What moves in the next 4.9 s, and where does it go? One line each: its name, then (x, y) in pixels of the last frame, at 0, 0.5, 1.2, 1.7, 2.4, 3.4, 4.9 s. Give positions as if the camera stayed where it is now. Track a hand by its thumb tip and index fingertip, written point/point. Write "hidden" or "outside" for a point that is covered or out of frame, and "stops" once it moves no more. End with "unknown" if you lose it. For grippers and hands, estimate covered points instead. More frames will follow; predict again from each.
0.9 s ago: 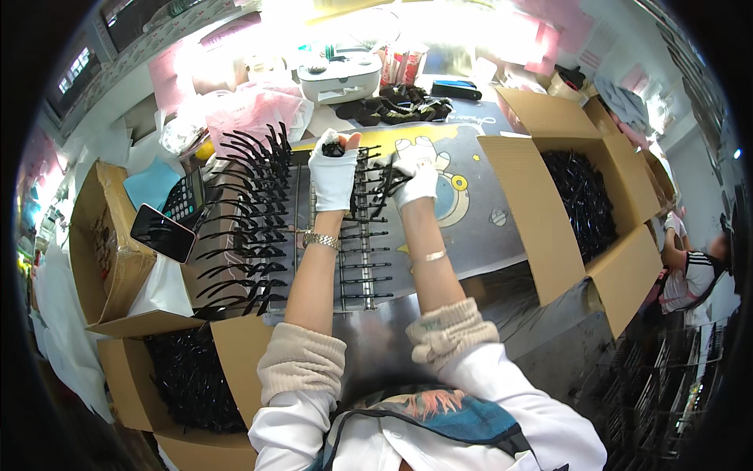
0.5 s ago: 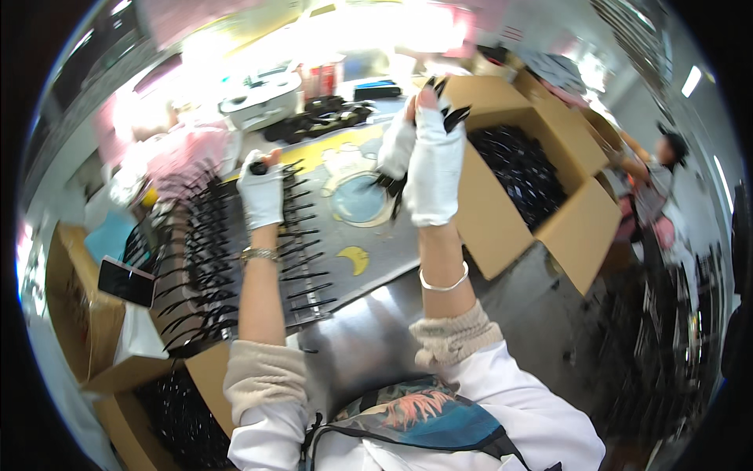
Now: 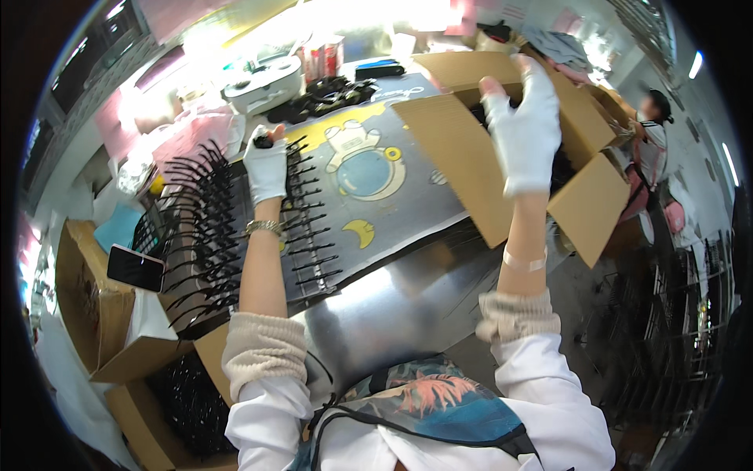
metal rack with pegs: (248, 230) (262, 231) (265, 230) (265, 230) (265, 230) (257, 224) (279, 233)
bunch of black eyeglass temples: (264, 142) (317, 137) (196, 136) (222, 422) hidden hidden hidden
left hand: (281, 130)/(274, 142) (321, 138)/(320, 134) (206, 111)/(214, 117) (223, 393)/(219, 410) (351, 367)/(352, 361) (250, 323)/(231, 311) (200, 265)/(223, 274)
right hand: (477, 103)/(503, 89) (331, 200)/(306, 221) (369, 232)/(349, 237) (316, 356)/(322, 346) (330, 346)/(331, 351) (551, 152)/(564, 148) (299, 202)/(290, 220)

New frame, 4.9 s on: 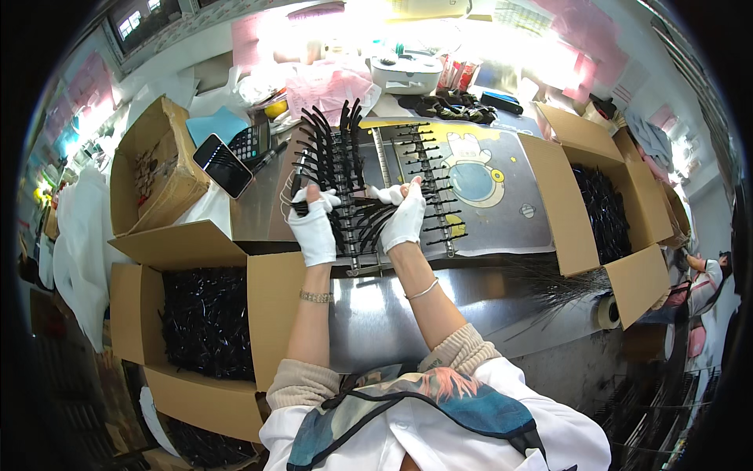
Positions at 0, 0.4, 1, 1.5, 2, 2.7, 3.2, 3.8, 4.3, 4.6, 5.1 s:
bunch of black eyeglass temples: (376, 215) (427, 331) hidden hidden hidden hidden hidden hidden hidden hidden hidden
bunch of black eyeglass temples: (302, 207) (381, 199) (244, 259) hidden hidden hidden hidden hidden hidden hidden hidden
bunch of black eyeglass temples: hidden hidden hidden (361, 135) (371, 117) (313, 145) (388, 134) (408, 169) (554, 258) (640, 170) hidden
bunch of black eyeglass temples: hidden hidden hidden (327, 146) (316, 130) (289, 147) (311, 132) (366, 117) (341, 114) (326, 113) (291, 162)
left hand: (309, 185)/(324, 204) (381, 199)/(380, 192) (252, 242)/(246, 257) (336, 204)/(293, 161) (334, 116)/(329, 131) (302, 130)/(306, 137) (329, 114)/(327, 127) (366, 117)/(367, 110) (380, 145)/(381, 144) (342, 104)/(342, 103) (265, 137)/(270, 134)
right hand: (417, 177)/(404, 188) (393, 326)/(416, 317) (553, 203)/(560, 186) (347, 165)/(386, 145) (361, 111)/(363, 114) (318, 140)/(317, 137) (390, 113)/(389, 117) (427, 123)/(424, 126) (562, 216)/(546, 234) (632, 163)/(640, 163) (564, 233)/(571, 218)

